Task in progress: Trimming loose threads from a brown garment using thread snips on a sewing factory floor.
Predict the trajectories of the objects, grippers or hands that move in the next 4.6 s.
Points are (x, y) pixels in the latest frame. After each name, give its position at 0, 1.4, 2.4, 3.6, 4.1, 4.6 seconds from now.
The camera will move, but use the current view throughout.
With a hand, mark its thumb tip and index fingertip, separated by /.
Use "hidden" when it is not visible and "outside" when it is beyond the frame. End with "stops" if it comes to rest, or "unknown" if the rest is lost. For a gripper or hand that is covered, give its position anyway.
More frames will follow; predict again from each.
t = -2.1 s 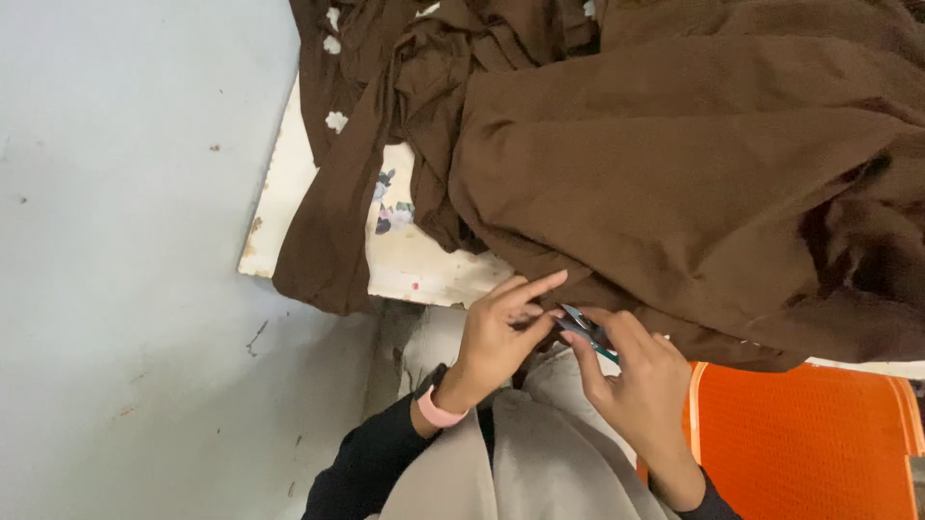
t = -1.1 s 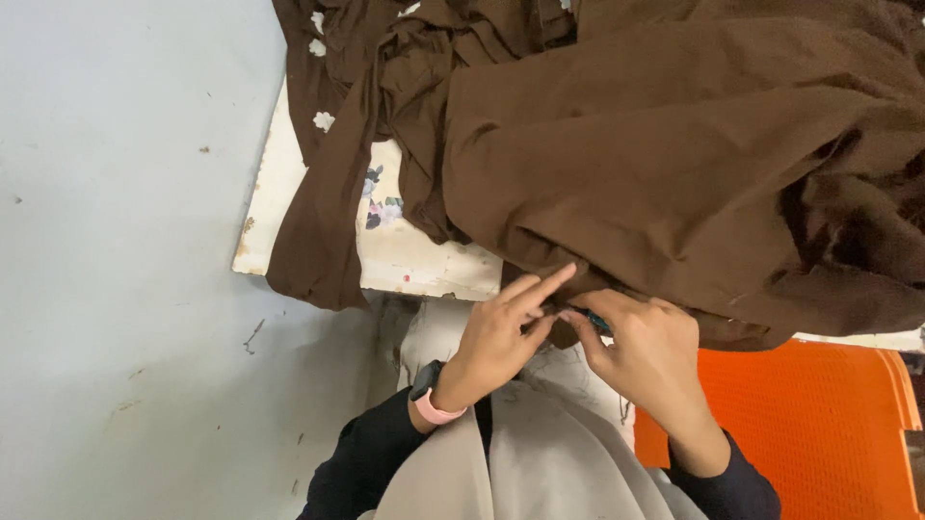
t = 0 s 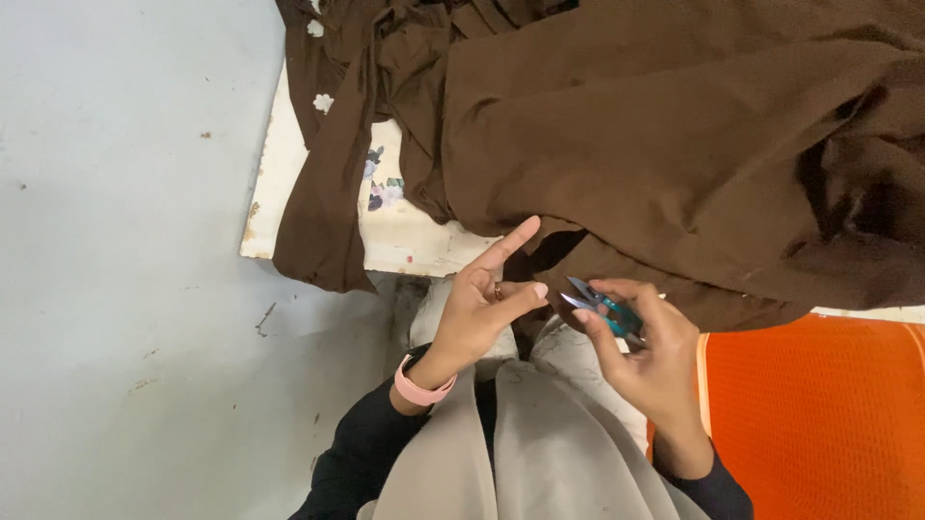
teal thread snips: (607, 311) (747, 251) (692, 146) (573, 198) (624, 113) (666, 43)
brown garment with solid white flowers: (672, 152) (667, 151) (637, 147) (569, 187) (625, 167) (667, 153)
left hand: (541, 297)/(529, 233) (452, 284)/(468, 224) (453, 227)/(431, 222) (458, 438)/(540, 387) (422, 462)/(534, 424) (516, 253)/(507, 224)
right hand: (578, 316)/(596, 292) (734, 262)/(733, 233) (648, 163)/(673, 131) (539, 229)/(534, 167) unknown

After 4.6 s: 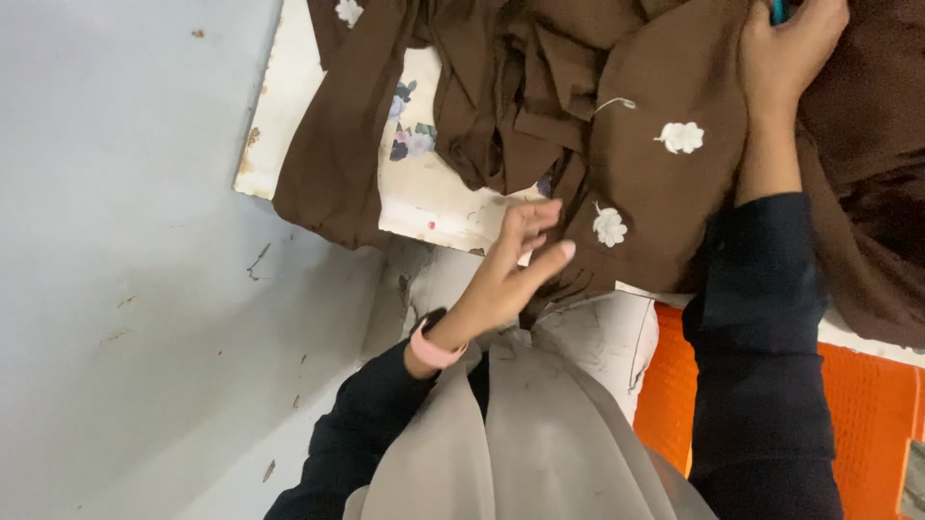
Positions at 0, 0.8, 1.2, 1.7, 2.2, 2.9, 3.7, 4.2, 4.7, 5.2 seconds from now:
teal thread snips: (778, 10) (714, 205) (663, 233) (669, 229) (664, 261) (646, 292) (615, 306) (609, 317) (613, 317) (648, 294)
brown garment with solid white flowers: (737, 144) (820, 108) (820, 119) (819, 128) (802, 128) (793, 127) (794, 130) (780, 130) stops
left hand: (569, 248)/(557, 208) (594, 151)/(590, 152) (601, 206)/(608, 196) (605, 229)/(612, 218) (584, 212)/(588, 215) (579, 245)/(577, 241) (584, 242)/(584, 195) (569, 232)/(534, 131) (566, 245)/(537, 145) (583, 253)/(546, 154)
right hand: outside (653, 181)/(666, 178) (612, 211)/(620, 202) (624, 225)/(633, 227) (624, 263)/(621, 264) (623, 278)/(653, 266) (610, 289)/(595, 275) (589, 299)/(572, 288) (596, 302)/(575, 291) (624, 288)/(651, 270)

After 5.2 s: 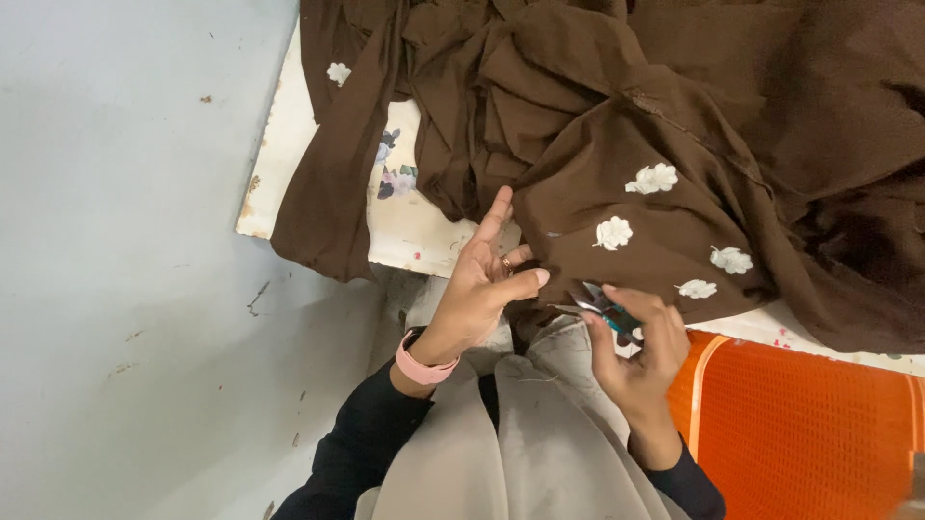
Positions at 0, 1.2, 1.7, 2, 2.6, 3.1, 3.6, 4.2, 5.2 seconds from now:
teal thread snips: (607, 313) (596, 315) (587, 300) (596, 298) (595, 304) (598, 296) (596, 297) (602, 303) (607, 273)
left hand: (545, 278)/(509, 190) (557, 277)/(495, 207) (546, 258)/(535, 230) (547, 259)/(541, 206) (552, 263)/(542, 203) (553, 275)/(540, 215) (557, 277)/(542, 216) (563, 277)/(539, 198) (553, 251)/(538, 194)
right hand: (585, 309)/(608, 291) (576, 302)/(584, 294) (567, 283)/(575, 270) (576, 275)/(583, 263) (573, 292)/(587, 281) (570, 283)/(587, 272) (570, 278)/(578, 270) (579, 289)/(595, 278) (558, 254)/(565, 249)

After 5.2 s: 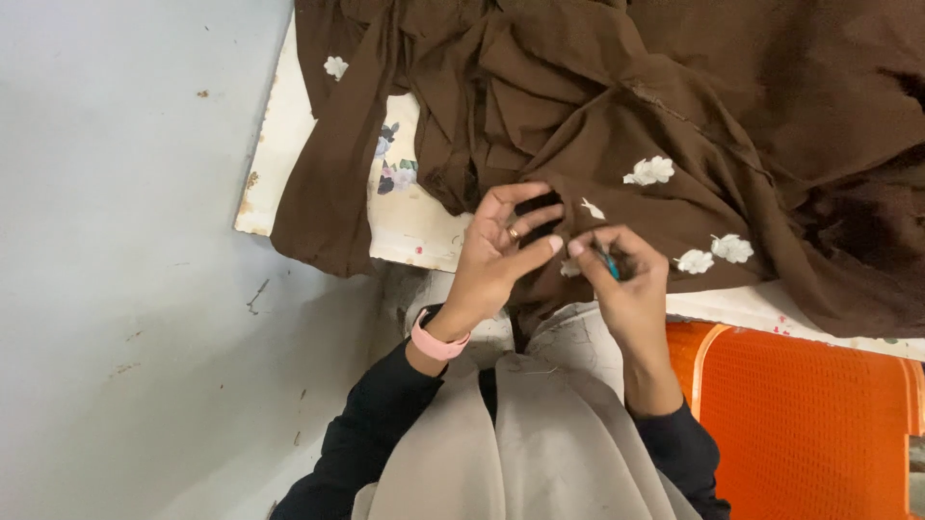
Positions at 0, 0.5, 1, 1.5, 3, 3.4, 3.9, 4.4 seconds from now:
teal thread snips: (610, 263) (621, 248) (634, 305) (592, 317) (613, 297) (559, 307) (738, 294) (816, 316)
left hand: (555, 243)/(539, 186) (548, 246)/(523, 229) (540, 229)/(547, 212) (554, 248)/(542, 196) (553, 267)/(553, 235) (547, 271)/(544, 231) (315, 243)/(320, 220) (253, 188)/(175, 116)
right hand: (560, 246)/(567, 240) (587, 225)/(592, 222) (592, 293)/(594, 298) (580, 291)/(600, 301) (601, 295)/(606, 290) (572, 308)/(573, 303) (779, 291)/(770, 291) (792, 305)/(796, 291)

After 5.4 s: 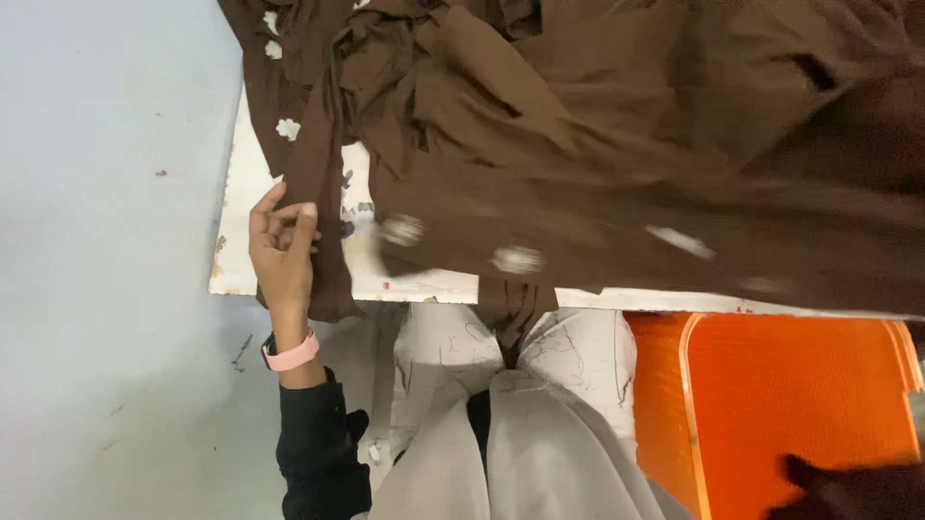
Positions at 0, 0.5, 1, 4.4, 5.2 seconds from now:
teal thread snips: hidden hidden (788, 254) (908, 216) (755, 305)
brown garment with outlined flower embroidery: hidden hidden hidden (580, 76) (527, 158)
left hand: (309, 208)/(283, 190) (320, 211)/(288, 188) (352, 240)/(347, 222) (289, 200)/(329, 150) (444, 252)/(429, 202)

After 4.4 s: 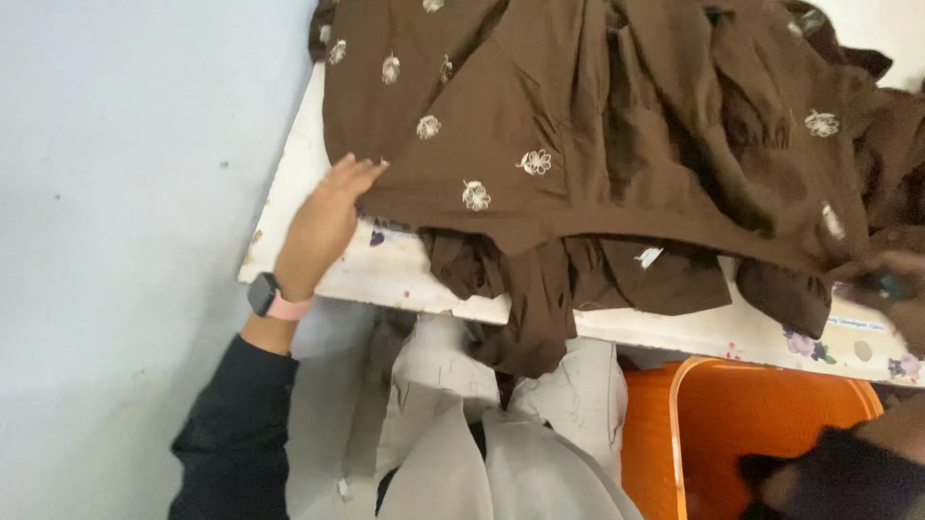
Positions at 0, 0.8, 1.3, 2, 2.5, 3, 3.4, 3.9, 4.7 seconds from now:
teal thread snips: (882, 286) (750, 344) (660, 307) (664, 305) (661, 307) (658, 306) (660, 307) (654, 309) (674, 238)
brown garment with outlined flower embroidery: (607, 130) (559, 189) (574, 198) (587, 192) (588, 201) (573, 211) (575, 205) (580, 207) (587, 199)
left hand: (338, 203)/(381, 164) (476, 262)/(465, 218) (376, 227)/(380, 229) (558, 67)/(526, 70) (186, 263)/(223, 197) (231, 265)/(232, 244) (382, 200)/(370, 143) (469, 277)/(483, 211) (518, 305)/(505, 255)
right hand: (824, 298)/(823, 289) (699, 336)/(703, 305) (623, 299)/(623, 293) (636, 291)/(634, 296) (632, 292)/(634, 298) (635, 293)/(632, 299) (632, 291)/(634, 297) (619, 295)/(630, 287) (644, 222)/(648, 217)

